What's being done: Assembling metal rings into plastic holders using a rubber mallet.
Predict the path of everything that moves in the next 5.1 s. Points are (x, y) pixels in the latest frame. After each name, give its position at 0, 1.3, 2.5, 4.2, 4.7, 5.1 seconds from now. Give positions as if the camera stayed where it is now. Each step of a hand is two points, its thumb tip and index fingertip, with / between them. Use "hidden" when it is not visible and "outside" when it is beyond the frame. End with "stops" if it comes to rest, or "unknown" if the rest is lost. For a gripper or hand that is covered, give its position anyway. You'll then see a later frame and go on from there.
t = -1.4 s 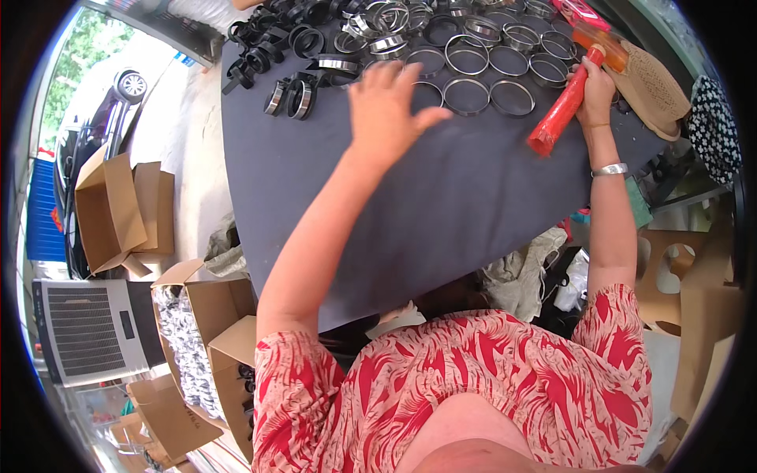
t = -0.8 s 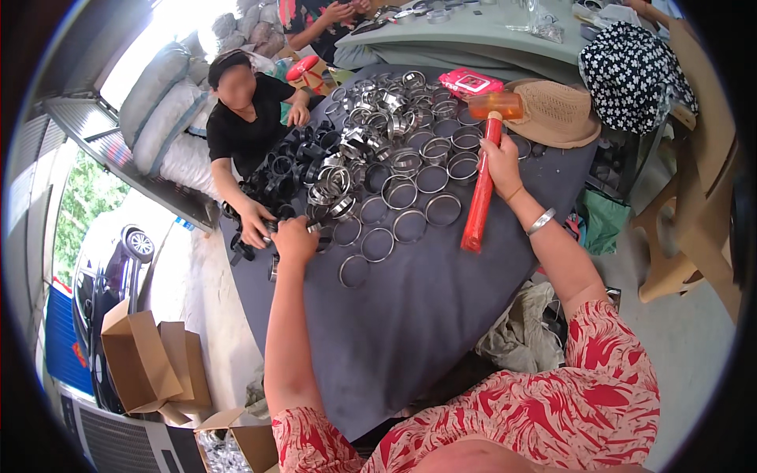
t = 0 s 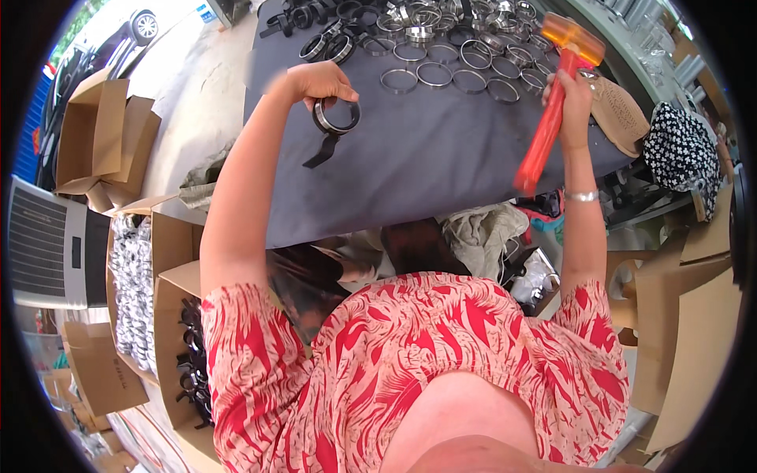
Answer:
rubber mallet with red handle: (558, 97) (417, 152) (417, 183) (402, 129) (384, 209) (440, 125)
black plastic holder with metal ring: (337, 115) (306, 212) (308, 201) (304, 207) (306, 201) (205, 378)
left hand: (356, 101)/(347, 103) (306, 249)/(316, 257) (318, 236)/(329, 246) (320, 242)/(330, 252) (325, 232)/(334, 239) (208, 367)/(212, 377)
right hand: (560, 74)/(556, 73) (394, 142)/(383, 101) (395, 176)/(382, 136) (343, 102)/(343, 104) (391, 197)/(358, 161) (422, 113)/(412, 83)

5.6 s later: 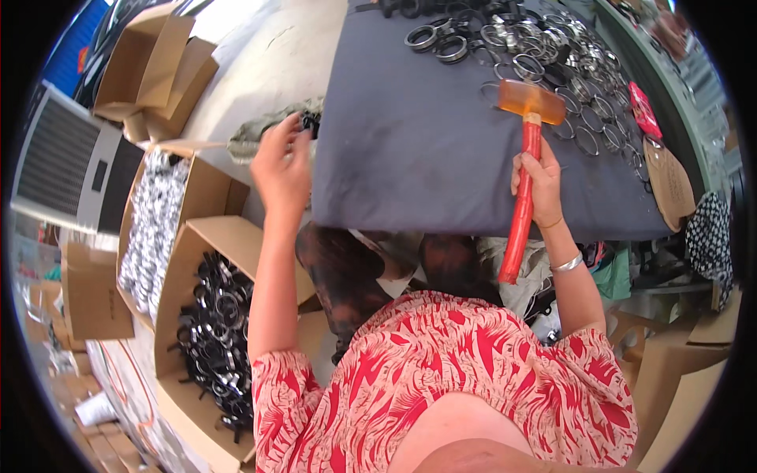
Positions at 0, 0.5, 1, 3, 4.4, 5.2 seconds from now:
rubber mallet with red handle: (528, 171) (512, 171) (513, 173) (455, 236) (436, 163) (466, 187)
black plastic holder with metal ring: (451, 48) (441, 45) (449, 31) (357, 191) (365, 187) (356, 193)
left hand: (303, 134)/(297, 115) (486, 52)/(479, 39) (445, 45)/(438, 44) (362, 233)/(371, 242) (367, 230)/(374, 241) (357, 231)/(364, 240)
right hand: (524, 155)/(526, 130) (506, 160)/(513, 129) (508, 159)/(512, 126) (454, 241)/(431, 202) (416, 161)/(402, 120) (454, 175)/(450, 133)

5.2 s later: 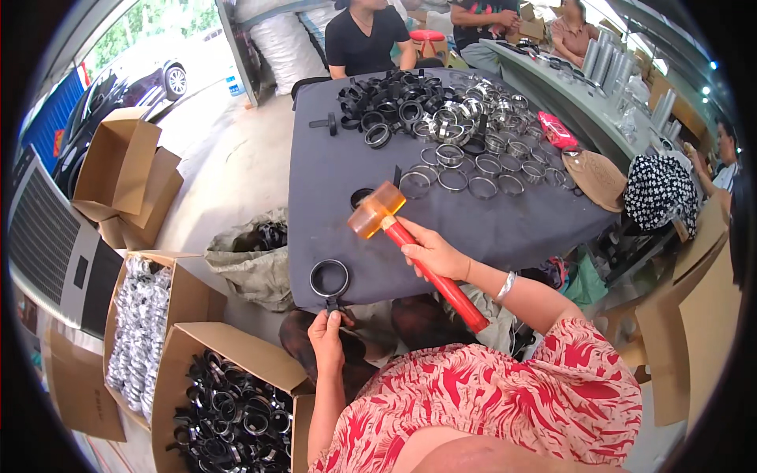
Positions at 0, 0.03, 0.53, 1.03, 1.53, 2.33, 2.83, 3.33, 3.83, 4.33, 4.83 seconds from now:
rubber mallet with red handle: (416, 254) (419, 256) (419, 260) (420, 261) (416, 265) (411, 273) (409, 278) (411, 287) (423, 264) (374, 263) (461, 230)
black plastic holder with metal ring: (330, 279) (330, 280) (329, 281) (328, 281) (327, 282) (327, 282) (329, 281) (331, 281) (333, 278) (332, 279) (198, 378)
left hand: (336, 312)/(344, 319) (336, 312)/(344, 319) (337, 314)/(345, 320) (336, 314)/(343, 322) (335, 314)/(343, 321) (337, 314)/(344, 321) (338, 313)/(346, 321) (339, 315)/(348, 322) (342, 311)/(351, 319) (340, 313)/(348, 322) (216, 398)/(218, 403)
right hand: (404, 246)/(395, 216) (405, 248)/(396, 220) (405, 256)/(395, 224) (404, 260)/(395, 225) (401, 270)/(387, 232) (395, 277)/(379, 237) (395, 280)/(380, 240) (398, 283)/(385, 251) (421, 285)/(399, 249) (353, 273)/(328, 239) (446, 225)/(443, 211)

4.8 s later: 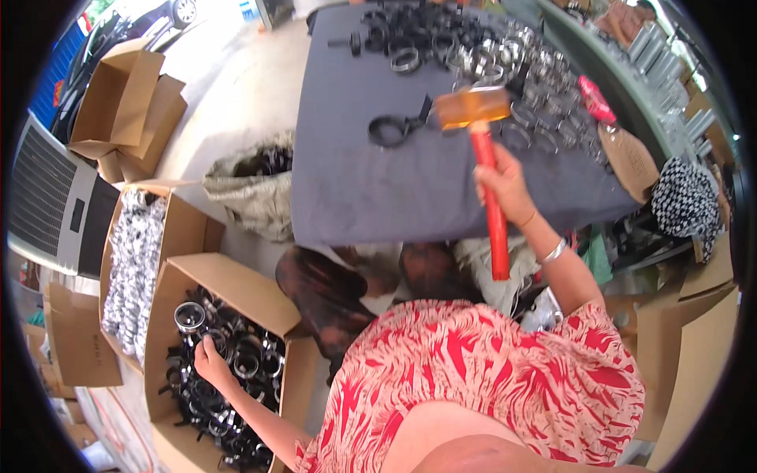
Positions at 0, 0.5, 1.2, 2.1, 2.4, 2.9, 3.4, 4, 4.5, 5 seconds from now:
rubber mallet with red handle: (488, 177) (485, 187) (489, 183) (480, 186) (472, 186) (417, 156) (425, 192) (420, 246) (386, 189) (440, 161)
black plastic holder with metal ring: (388, 130) (395, 127) (402, 105) (325, 225) (339, 210) (342, 215) (345, 212) (336, 211) (342, 212) (345, 212)
left hand: (206, 337)/(208, 342) (403, 152)/(412, 125) (408, 113)/(407, 112) (320, 265)/(330, 274) (341, 251)/(351, 258) (342, 257)/(352, 263) (343, 256)/(354, 264) (338, 254)/(351, 262) (341, 256)/(351, 266) (345, 258)/(355, 266)
right hand: (473, 170)/(471, 153) (477, 176)/(478, 155) (478, 173)/(480, 150) (471, 177)/(467, 160) (460, 185)/(455, 146) (386, 159)/(359, 116) (409, 190)/(398, 155) (420, 255)/(399, 203) (330, 193)/(291, 179) (381, 141)/(372, 125)

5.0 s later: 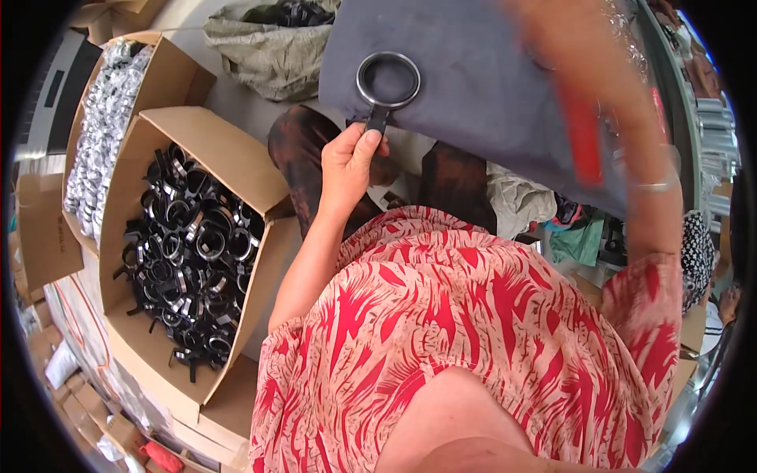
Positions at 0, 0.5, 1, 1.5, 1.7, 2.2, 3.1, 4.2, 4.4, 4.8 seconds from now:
rubber mallet with red handle: (568, 77) (515, 95) (537, 132) (577, 91) (587, 125) (578, 135) (567, 126) stops
black plastic holder with metal ring: (388, 80) (382, 81) (371, 81) (164, 250) hidden hidden hidden hidden hidden hidden
black plastic holder with metal ring: outside outside outside outside outside outside outside (368, 57) (367, 64) (371, 47)
left hand: (379, 133)/(384, 148) (374, 135)/(383, 147) (360, 129)/(373, 142) (173, 229)/(169, 237) (204, 185)/(189, 185) outside outside (345, 93)/(331, 79) (341, 102)/(330, 85) (342, 90)/(331, 76)
right hand: (509, 16)/outside (480, 71)/(472, 33) (521, 139)/(525, 69) (578, 68)/(580, 36) (590, 95)/(585, 90) (577, 113)/(578, 101) (562, 110)/(572, 91) (561, 105)/(561, 87) (557, 113)/(561, 93) (565, 111)/(567, 93)

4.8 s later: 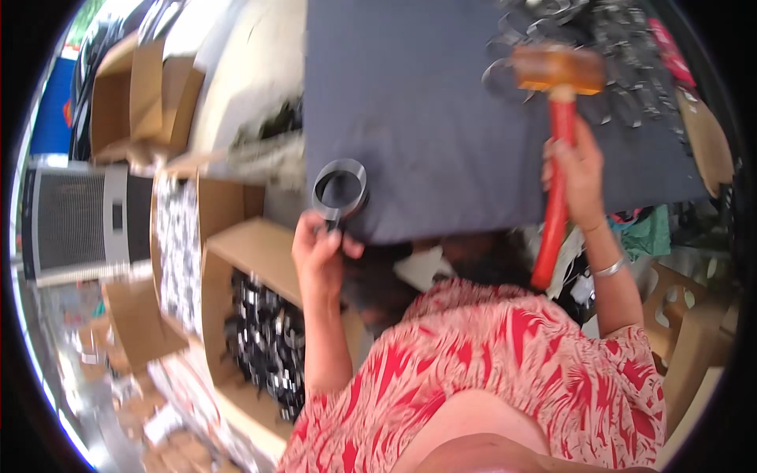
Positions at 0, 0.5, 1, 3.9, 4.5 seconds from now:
rubber mallet with red handle: (561, 160) (552, 162) (682, 152) outside (518, 142)
black plastic holder with metal ring: (341, 188) (334, 195) (343, 187) (354, 184) (349, 207)
left hand: (336, 234)/(327, 218) (334, 235)/(320, 225) (340, 225)/(325, 213) (353, 219)/(341, 209) (357, 242)/(343, 238)
right hand: (557, 142)/(556, 112) (540, 146)/(542, 112) (687, 96)/(675, 81) unknown

